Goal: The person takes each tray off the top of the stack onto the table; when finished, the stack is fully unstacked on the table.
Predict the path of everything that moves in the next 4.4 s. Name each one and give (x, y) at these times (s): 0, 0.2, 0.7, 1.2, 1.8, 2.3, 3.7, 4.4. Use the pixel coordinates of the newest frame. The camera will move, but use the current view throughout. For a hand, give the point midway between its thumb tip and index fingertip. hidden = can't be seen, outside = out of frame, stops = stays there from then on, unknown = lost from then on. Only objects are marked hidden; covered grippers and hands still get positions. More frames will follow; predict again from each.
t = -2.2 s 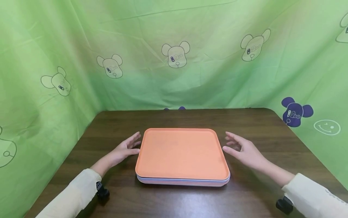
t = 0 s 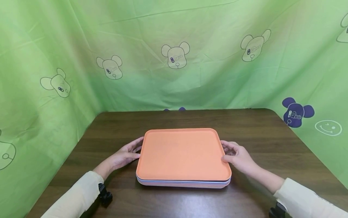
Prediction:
orange tray: (183, 153) (184, 152) (184, 152) (186, 150) (186, 150) (188, 145) (182, 112) (181, 113)
right hand: (230, 150) (231, 148) (231, 146) (233, 143) (231, 142) (233, 139) (223, 109) (221, 110)

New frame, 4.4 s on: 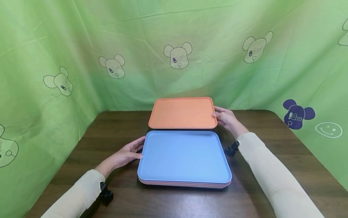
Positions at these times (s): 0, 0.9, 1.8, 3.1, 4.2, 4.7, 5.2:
orange tray: (183, 113) (184, 115) (185, 117) (184, 122) stops
right hand: (222, 110) (222, 113) (222, 115) (221, 122) stops

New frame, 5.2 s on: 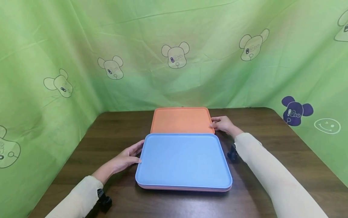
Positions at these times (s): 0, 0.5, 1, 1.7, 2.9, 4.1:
right hand: (219, 122) (223, 120) (226, 128) (226, 139) (229, 152) (231, 155)

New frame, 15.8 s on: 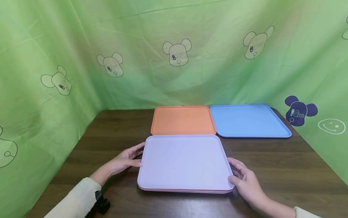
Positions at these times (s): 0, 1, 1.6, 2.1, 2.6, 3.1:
lavender tray: (185, 162) (185, 161) (189, 160) (194, 159) (198, 159) (204, 158)
right hand: (236, 167) (237, 168) (242, 164) (242, 154) (244, 151) (251, 151)

